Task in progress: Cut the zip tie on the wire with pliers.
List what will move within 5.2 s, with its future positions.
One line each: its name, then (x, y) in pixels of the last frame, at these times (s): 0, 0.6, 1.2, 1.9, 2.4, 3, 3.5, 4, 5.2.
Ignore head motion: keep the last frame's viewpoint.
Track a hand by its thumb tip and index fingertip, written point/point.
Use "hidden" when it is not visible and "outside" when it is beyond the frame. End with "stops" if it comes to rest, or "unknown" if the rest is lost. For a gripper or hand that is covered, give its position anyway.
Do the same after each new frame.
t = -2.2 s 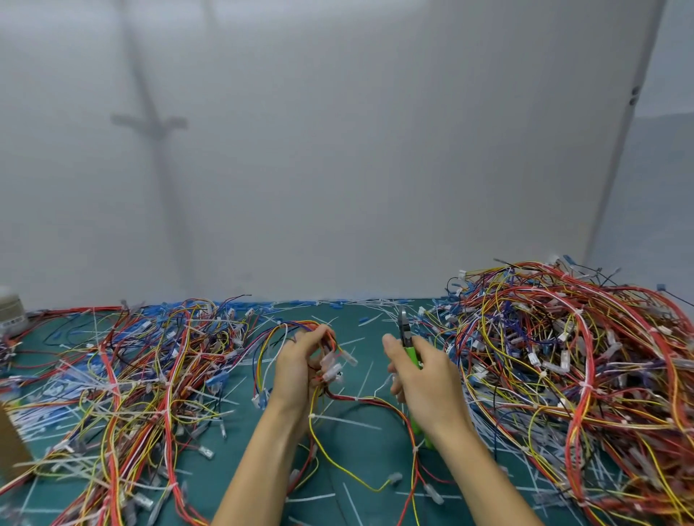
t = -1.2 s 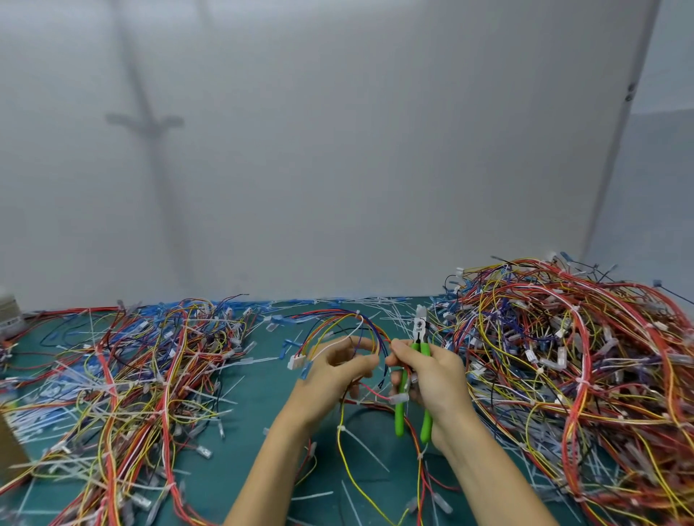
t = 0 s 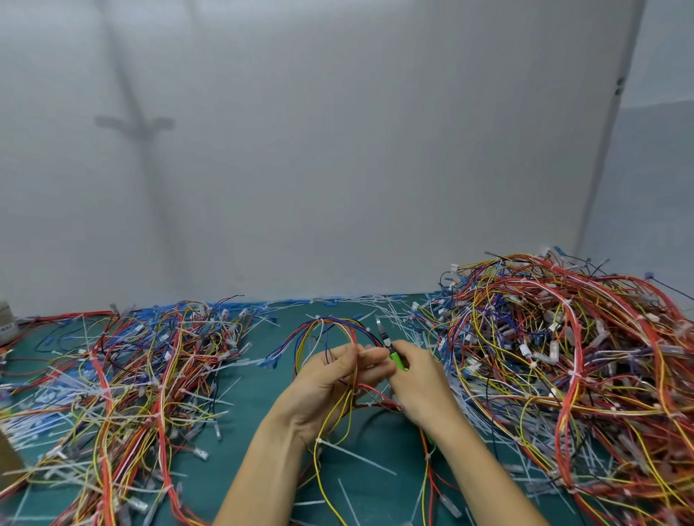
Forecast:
green-handled cutting pliers: (399, 361) (396, 359) (385, 365) (397, 359) (413, 354) (437, 350) (449, 347) (428, 357) (415, 354)
red, yellow and blue wire harness: (352, 369) (340, 365) (340, 361) (341, 360) (363, 371) (397, 361) (397, 364) (380, 363) (345, 365)
left hand: (368, 347)/(383, 354) (341, 332)/(348, 328) (345, 332)/(353, 326) (343, 330)/(354, 329) (384, 368)/(387, 370) (321, 317)/(332, 321) (383, 384)/(384, 378) (372, 353)/(376, 373) (346, 335)/(358, 337)
right hand: (385, 359)/(389, 372) (371, 339)/(380, 369) (362, 349)/(375, 362) (375, 334)/(385, 354) (376, 347)/(392, 352) (414, 328)/(420, 353) (423, 323)/(429, 345) (402, 333)/(403, 341) (377, 337)/(386, 327)

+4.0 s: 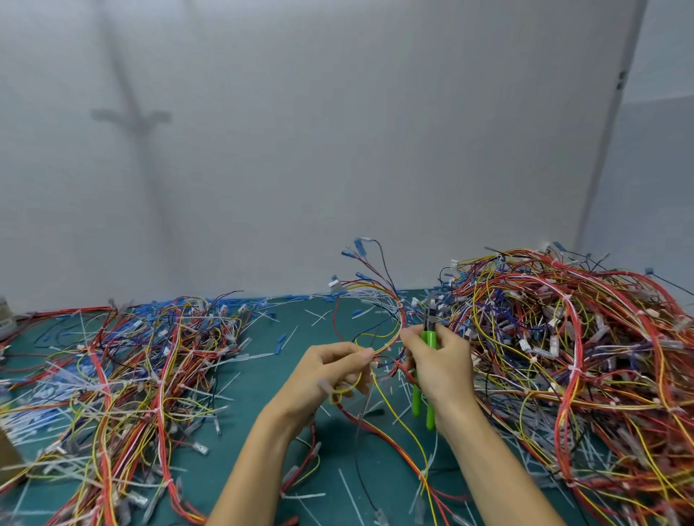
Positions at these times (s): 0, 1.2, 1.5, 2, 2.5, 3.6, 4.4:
green-handled cutting pliers: (428, 352) (415, 349) (408, 353) (404, 351) (375, 366) (412, 299) (374, 361)
red, yellow and blue wire harness: (380, 358) (345, 360) (337, 362) (345, 357) (336, 351) (314, 356) (332, 349)
left hand: (372, 348)/(375, 368) (346, 330)/(358, 332) (329, 325)/(333, 337) (353, 348)/(353, 328) (346, 343)/(345, 334) (308, 337)/(313, 333) (338, 331)/(341, 320)
right hand: (402, 328)/(403, 336) (377, 332)/(386, 322) (369, 342)/(380, 343) (367, 342)/(374, 338) (349, 350)/(346, 357) (414, 305)/(394, 311) (357, 349)/(363, 369)

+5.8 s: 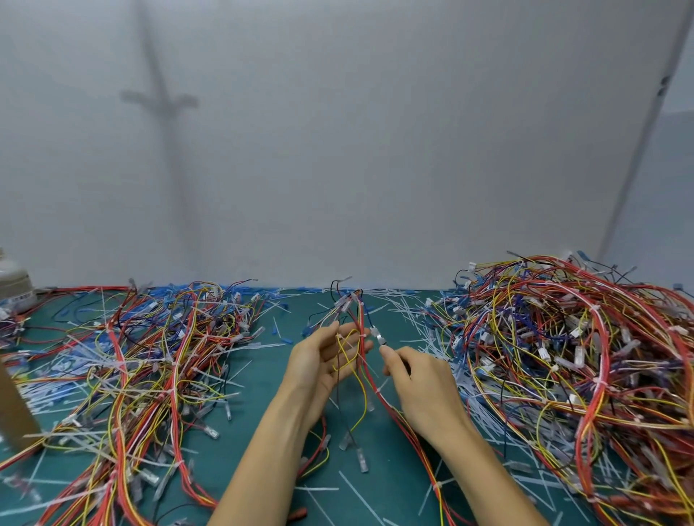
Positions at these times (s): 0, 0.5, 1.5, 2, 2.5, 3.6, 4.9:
green-handled cutting pliers: (399, 363) (397, 364) (385, 365) (387, 367) (389, 367) (428, 349) (442, 322)
red, yellow and blue wire harness: (358, 347) (363, 347) (359, 351) (361, 353) (364, 353) (378, 344) (346, 335)
left hand: (340, 325)/(360, 326) (365, 334)/(373, 337) (350, 334)/(361, 328) (357, 338)/(367, 331) (360, 337)/(369, 332) (351, 373)/(374, 350) (343, 327)/(347, 330)
right hand: (385, 342)/(387, 375) (376, 343)/(379, 373) (365, 349)/(371, 379) (365, 349)/(376, 383) (367, 350)/(383, 387) (441, 314)/(412, 335) (449, 315)/(428, 310)

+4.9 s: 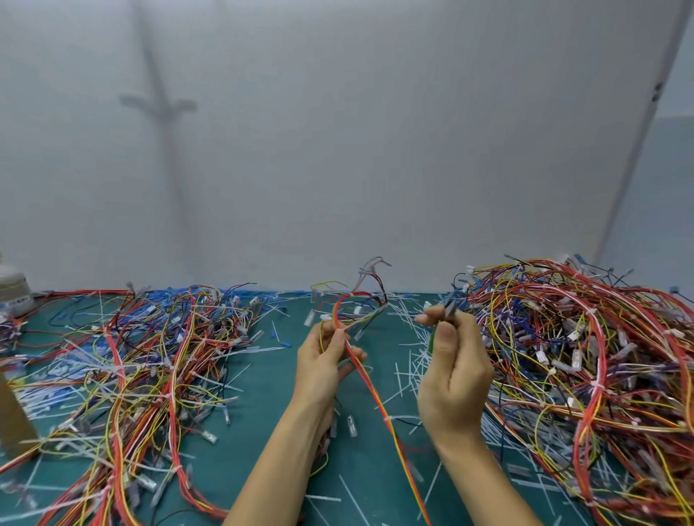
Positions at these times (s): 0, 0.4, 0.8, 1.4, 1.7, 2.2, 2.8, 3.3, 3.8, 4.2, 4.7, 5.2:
green-handled cutting pliers: (440, 325) (393, 354) (393, 364) (390, 364) (391, 365) (401, 352) (389, 368) (393, 371) (409, 360) (428, 353) (395, 362) (394, 367)
red, yellow and blue wire harness: (345, 338) (347, 334) (357, 333) (361, 336) (362, 337) (329, 334) (334, 334) (326, 339) (366, 343) (356, 341) (349, 337) (356, 333)
left hand: (342, 331)/(346, 333) (347, 327)/(353, 324) (360, 332)/(365, 324) (365, 336)/(370, 330) (366, 336)/(370, 331) (322, 318)/(325, 303) (323, 307)/(342, 310) (309, 313)/(312, 295) (388, 355)/(387, 365) (368, 351)/(370, 346) (359, 339)/(359, 333) (364, 333)/(365, 326)
right hand: (448, 319)/(427, 313) (377, 343)/(377, 352) (374, 348)/(373, 366) (375, 346)/(383, 383) (374, 348)/(389, 387) (376, 341)/(382, 371) (356, 364)/(365, 381) (357, 384)/(364, 379) (387, 356)/(394, 359) (399, 337)/(406, 351) (369, 347)/(387, 384) (368, 350)/(385, 383)

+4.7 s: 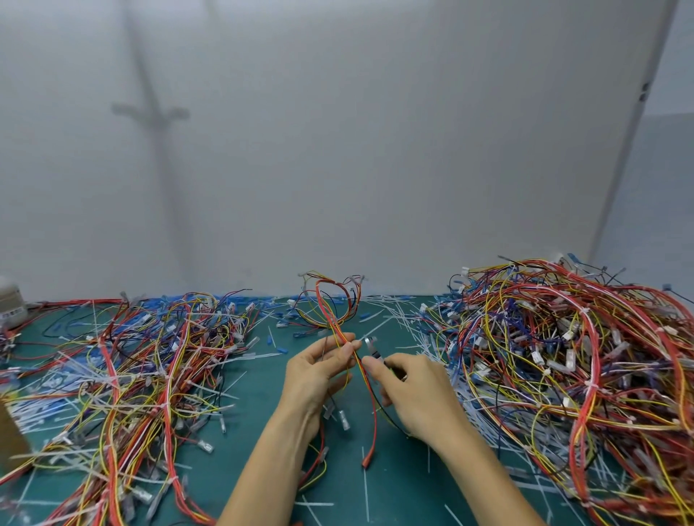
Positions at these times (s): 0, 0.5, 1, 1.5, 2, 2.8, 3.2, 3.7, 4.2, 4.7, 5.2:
green-handled cutting pliers: (390, 367) (389, 371) (392, 368) (393, 369) (394, 369) (395, 368) (394, 366) (436, 406) (431, 424) stops
red, yellow and blue wire harness: (345, 342) (351, 338) (353, 337) (353, 336) (355, 337) (355, 334) (349, 335) (316, 337) (351, 335) (362, 356) (341, 354)
left hand: (355, 343)/(355, 337) (360, 338)/(360, 331) (360, 339)/(362, 328) (359, 337)/(362, 325) (365, 342)/(370, 329) (366, 338)/(367, 325) (362, 336)/(361, 324) (317, 332)/(323, 328) (355, 334)/(364, 323) (338, 334)/(364, 362) (339, 333)/(350, 319)
right hand: (365, 351)/(383, 388) (364, 354)/(382, 387) (368, 351)/(375, 385) (367, 352)/(378, 389) (369, 351)/(379, 390) (369, 351)/(379, 384) (370, 345)/(382, 382) (389, 376)/(405, 374) (399, 337)/(387, 344) (394, 348)/(389, 334) (373, 378)/(358, 372)

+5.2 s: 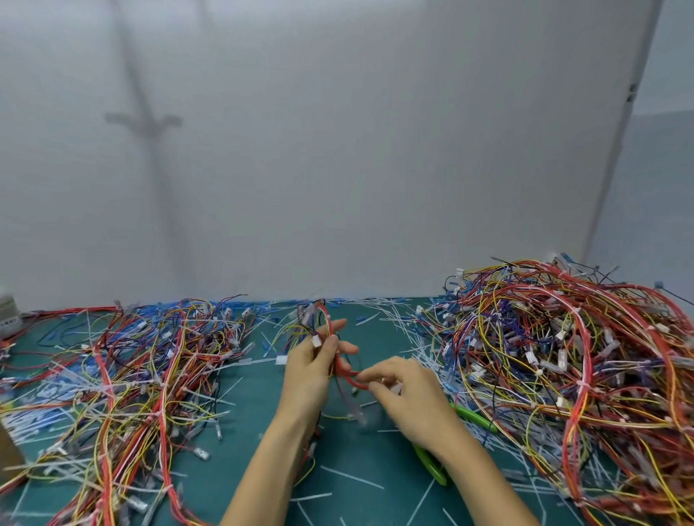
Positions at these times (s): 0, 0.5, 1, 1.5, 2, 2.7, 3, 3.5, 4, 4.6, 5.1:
red, yellow and blue wire harness: (336, 358) (380, 359) (390, 351) (357, 360) (360, 357) (367, 352) (374, 347) (384, 341) (346, 340) (336, 324) (376, 307)
left hand: (333, 337)/(344, 323) (371, 381)/(381, 360) (351, 345)/(354, 358) (356, 337)/(362, 331) (346, 335)/(351, 334) (325, 334)/(335, 328) (334, 324)/(351, 327) (370, 338)/(378, 338) (358, 343)/(360, 327) (338, 327)/(337, 304) (334, 347)/(360, 312)
right hand: (368, 382)/(353, 376) (401, 322)/(383, 317) (413, 322)/(392, 343) (360, 351)/(362, 351) (368, 354)/(360, 347) (379, 341)/(380, 322) (384, 337)/(384, 326) (405, 325)/(402, 323) (380, 342)/(378, 322) (356, 359)/(339, 362) (385, 334)/(369, 328)

